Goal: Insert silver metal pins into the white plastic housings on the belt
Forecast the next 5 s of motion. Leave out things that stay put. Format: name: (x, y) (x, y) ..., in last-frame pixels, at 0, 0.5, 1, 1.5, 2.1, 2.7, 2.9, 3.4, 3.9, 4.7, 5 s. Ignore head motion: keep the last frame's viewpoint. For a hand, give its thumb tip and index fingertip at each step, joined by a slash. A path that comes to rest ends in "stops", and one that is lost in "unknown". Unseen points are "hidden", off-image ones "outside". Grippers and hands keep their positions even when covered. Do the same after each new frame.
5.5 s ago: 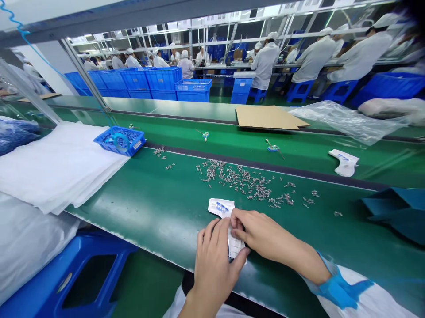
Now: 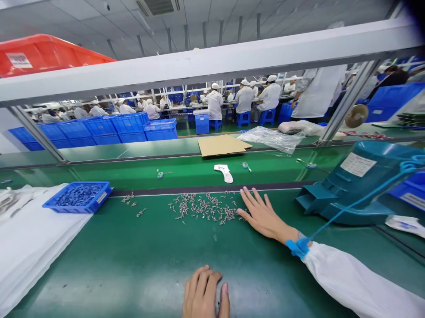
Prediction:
small tangled silver metal pins: hidden hidden hidden hidden (258, 208) (231, 237) (233, 242) (240, 256) (239, 260) stops
left hand: (217, 284)/(222, 279) (218, 283)/(223, 279) (220, 284)/(223, 279) (220, 284)/(223, 279) (224, 278)/(227, 269) (229, 245)/(233, 239) (229, 250)/(235, 246) (238, 260)/(242, 268) (233, 255)/(240, 267) (233, 261)/(238, 255) (229, 262)/(235, 260)
right hand: (238, 210)/(240, 191) (250, 215)/(249, 198) (271, 211)/(257, 206) (267, 207)/(259, 206) (256, 210)/(258, 211) (232, 236)/(234, 236) (235, 241)/(236, 243) (241, 253)/(237, 258) (241, 258)/(238, 262) (240, 262)/(246, 270) (242, 261)/(249, 272)

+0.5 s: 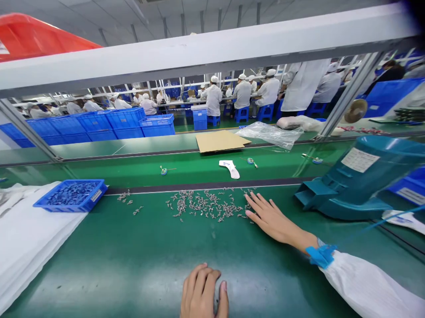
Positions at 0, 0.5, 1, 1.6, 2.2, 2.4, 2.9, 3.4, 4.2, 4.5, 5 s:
small tangled silver metal pins: hidden hidden hidden (257, 205) (230, 236) (232, 240) (239, 255) (238, 260) (238, 259) (237, 259) (219, 255)
left hand: (216, 281)/(221, 277) (218, 282)/(221, 276) (218, 282)/(221, 276) (222, 276)/(225, 267) (228, 244)/(232, 238) (228, 249)/(234, 246) (237, 260)/(241, 268) (232, 255)/(239, 267) (232, 261)/(237, 255) (228, 262)/(234, 260) (215, 258)/(219, 257)
right hand: (248, 212)/(248, 195) (270, 208)/(256, 203) (266, 203)/(257, 202) (255, 207)/(257, 208) (230, 235)/(233, 234) (234, 240)/(235, 242) (240, 253)/(236, 258) (241, 258)/(237, 262) (239, 262)/(245, 270) (241, 261)/(248, 272) (267, 211)/(270, 215)

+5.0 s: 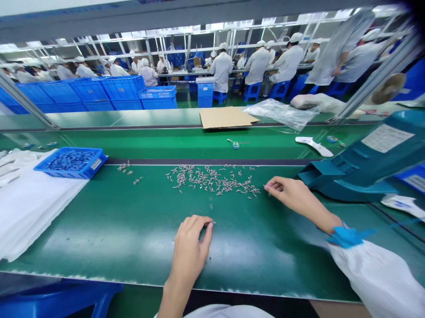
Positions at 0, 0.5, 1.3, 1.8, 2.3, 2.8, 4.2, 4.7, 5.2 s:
small tangled silver metal pins: hidden hidden hidden hidden hidden (261, 199) (263, 190) stops
left hand: (210, 225)/(214, 224) (238, 216)/(239, 211) (245, 196)/(252, 192) (242, 195)/(246, 194) (241, 197)/(244, 192) (247, 201)/(252, 195) (261, 193)/(263, 191) (263, 194)/(267, 185) (264, 188)/(266, 191)
right hand: (266, 187)/(268, 192) (260, 193)/(255, 191) (261, 196)/(255, 189) (259, 195)/(252, 195) (255, 200)/(249, 196) (265, 199)/(259, 195) (266, 191)/(264, 192) (269, 187)/(269, 188) (268, 190)/(266, 191)

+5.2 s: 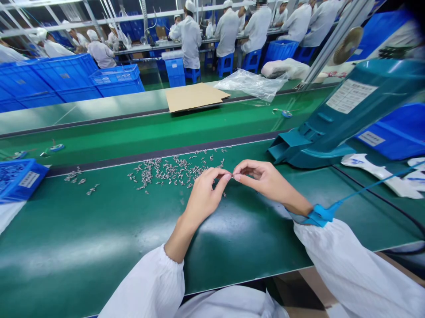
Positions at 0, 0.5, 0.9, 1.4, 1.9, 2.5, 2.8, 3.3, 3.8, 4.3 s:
small tangled silver metal pins: (232, 176) (229, 180) (230, 177) (229, 175) (228, 174) (225, 173) (229, 176) (227, 175) (227, 177) (225, 181)
left hand: (230, 176)/(233, 179) (227, 172)/(226, 188) (226, 175)/(230, 181) (226, 175)/(226, 181) (225, 176)/(228, 174) (222, 176)/(223, 178) (225, 180)/(226, 179) (224, 179)/(225, 181) (227, 179)/(232, 173) (225, 177)/(225, 190)

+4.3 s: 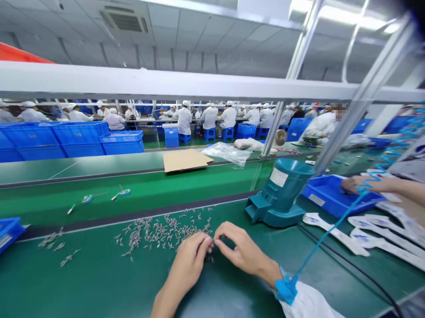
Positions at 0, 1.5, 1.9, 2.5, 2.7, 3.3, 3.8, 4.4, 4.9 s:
white plastic housing with blue buttons: hidden outside outside (111, 310) (150, 305) (173, 297) (173, 297) (172, 301) (169, 304)
silver metal pin: hidden hidden hidden hidden hidden outside outside (177, 314) hidden
left hand: (213, 237)/(214, 251) (161, 312)/outside outside outside outside outside outside outside/(175, 311) outside/(176, 316)
right hand: (218, 240)/(217, 244) (281, 158)/(291, 172) (246, 198)/(252, 212) (202, 277)/(203, 282) (210, 290)/(207, 297) outside outside (177, 309)/outside (184, 307)/(186, 307)

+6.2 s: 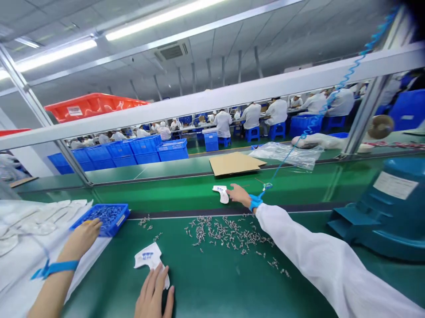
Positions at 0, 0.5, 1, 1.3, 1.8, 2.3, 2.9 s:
white plastic housing with blue buttons: (222, 193) (254, 206) stops
white plastic housing with blue buttons: (153, 261) (196, 278) (264, 304) (264, 310) stops
right hand: (222, 189)/(224, 186) (331, 272)/(324, 266) (299, 311)/(286, 295) outside outside outside outside

